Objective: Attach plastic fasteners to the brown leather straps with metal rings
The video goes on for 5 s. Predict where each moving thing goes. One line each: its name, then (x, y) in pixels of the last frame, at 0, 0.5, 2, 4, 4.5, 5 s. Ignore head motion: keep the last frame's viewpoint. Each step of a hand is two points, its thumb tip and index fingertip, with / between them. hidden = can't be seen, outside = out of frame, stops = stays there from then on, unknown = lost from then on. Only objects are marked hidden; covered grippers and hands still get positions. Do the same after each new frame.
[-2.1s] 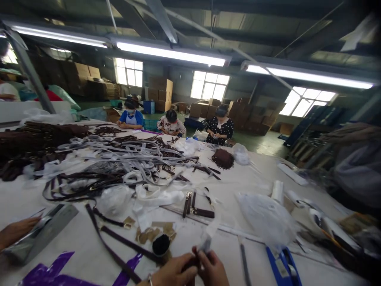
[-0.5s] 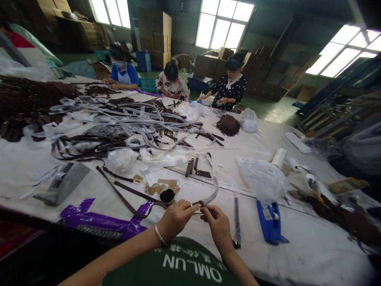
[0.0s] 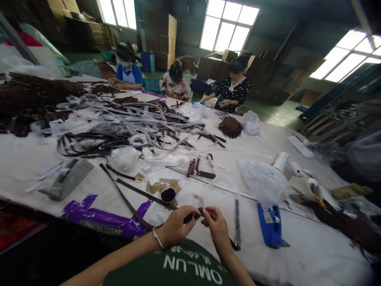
brown leather strap with metal ring: (155, 199) (155, 198) (162, 187) hidden hidden (134, 196)
brown leather strap with metal ring: (136, 214) (136, 214) (228, 204) hidden hidden (129, 205)
long translucent plastic sleeve: (238, 220) (238, 220) (239, 213) hidden hidden (208, 197)
left hand: (196, 220)/(200, 216) (192, 215)/(195, 205) (197, 203)/(200, 200) unknown
right hand: (205, 211)/(204, 211) (199, 217)/(200, 219) (238, 230)/(240, 233) unknown

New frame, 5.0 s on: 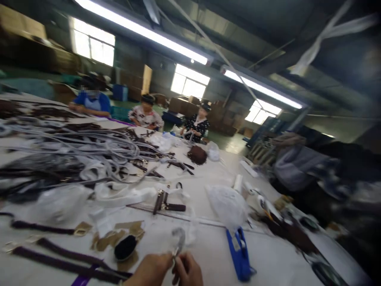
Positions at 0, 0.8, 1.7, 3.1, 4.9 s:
brown leather strap with metal ring: (80, 258) (120, 252) (115, 248) (156, 258) (94, 254)
brown leather strap with metal ring: (74, 269) (114, 273) (111, 267) (154, 281) (102, 276)
long translucent plastic sleeve: (179, 238) (199, 248) (209, 259) (212, 258) outside
left hand: (171, 274)/(176, 270) (184, 261)/(181, 272) (180, 271)/(178, 273) (214, 274)/(210, 281) outside
right hand: (181, 256)/(178, 266) (193, 252)/(185, 270) (189, 261)/(191, 268) (215, 257)/(206, 262) unknown

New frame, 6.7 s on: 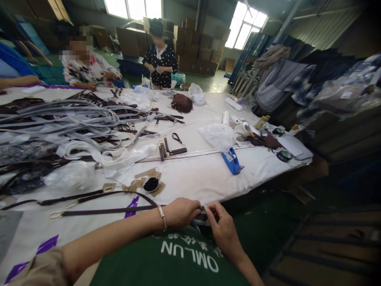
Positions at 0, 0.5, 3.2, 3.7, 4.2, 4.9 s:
brown leather strap with metal ring: (134, 193) (139, 201) (311, 61) outside hidden (311, 97)
brown leather strap with metal ring: (128, 210) (130, 206) (315, 99) outside hidden (332, 104)
long translucent plastic sleeve: hidden hidden (257, 210) (230, 197) (254, 176) (260, 168)
long translucent plastic sleeve: (202, 216) (206, 215) hidden (238, 198) (269, 178) (283, 173)
right hand: (212, 210)/(210, 213) (218, 212)/(216, 215) (259, 189)/(256, 192) (254, 163)/(252, 168) (315, 118)/(297, 129) (344, 83)/(314, 104)

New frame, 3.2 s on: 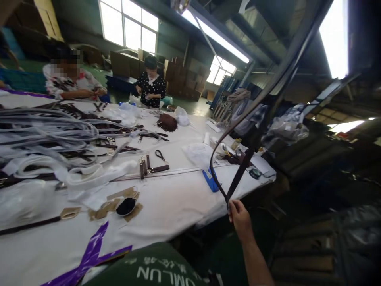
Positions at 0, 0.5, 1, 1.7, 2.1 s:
brown leather strap with metal ring: (253, 107) (285, 68) (319, 40) (236, 135) (211, 145)
brown leather strap with metal ring: (259, 131) (292, 74) (334, 38) (246, 140) (216, 149)
long translucent plastic sleeve: (229, 222) (203, 210) (216, 187) (213, 179) (195, 181)
long translucent plastic sleeve: hidden (210, 211) (227, 188) (226, 182) (203, 183)
right hand: (230, 202)/(228, 205) (222, 178)/(221, 182) (248, 146)/(243, 152) (249, 130)/(243, 138) (221, 133)/(220, 139)

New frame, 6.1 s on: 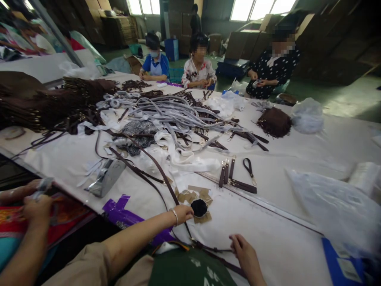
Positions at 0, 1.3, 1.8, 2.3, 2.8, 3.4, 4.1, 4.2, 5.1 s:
brown leather strap with metal ring: (167, 183) (167, 183) (167, 183) (162, 178) (169, 180) (167, 176) (168, 170) (168, 170) (159, 181)
small translucent plastic sleeve: hidden (195, 170) (235, 196) (275, 263) (263, 261) (245, 248) (239, 237) (239, 236) (238, 230)
left hand: (192, 216)/(193, 214) (187, 169)/(190, 164) (206, 225)/(209, 225) (230, 259)/(227, 249) (250, 258)/(245, 256) (225, 244)/(231, 240) (210, 248)/(220, 238) (210, 247)/(220, 237) (218, 237)/(217, 244)
right hand: (229, 237)/(226, 241) (197, 175)/(198, 180) (236, 190)/(235, 192) (277, 259)/(278, 259) (268, 260)/(265, 256) (250, 243)/(248, 246) (242, 232)/(241, 235) (242, 231)/(240, 234) (238, 239)/(236, 239)

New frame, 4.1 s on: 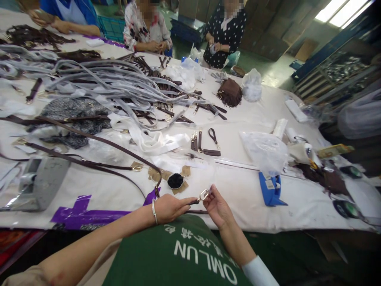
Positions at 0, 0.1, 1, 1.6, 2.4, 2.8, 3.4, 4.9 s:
brown leather strap with metal ring: (134, 156) (134, 155) (125, 171) (131, 169) (129, 171) (140, 158) (128, 174) (128, 173)
small translucent plastic sleeve: (210, 192) (210, 191) (209, 187) (200, 192) (201, 187) (202, 184) (204, 190) (206, 197)
left hand: (188, 209)/(195, 198) (188, 208)/(195, 198) (194, 198)/(193, 204) (196, 200)/(200, 196) (198, 200)/(193, 204) (195, 203)/(193, 203) (200, 196)/(200, 201) (203, 211)/(203, 214)
right hand: (212, 187)/(211, 190) (212, 187)/(210, 190) (209, 193)/(208, 194) (201, 198)/(195, 200) (201, 198)/(197, 201) (205, 194)/(205, 196) (205, 196)/(203, 198) (205, 215)/(206, 218)

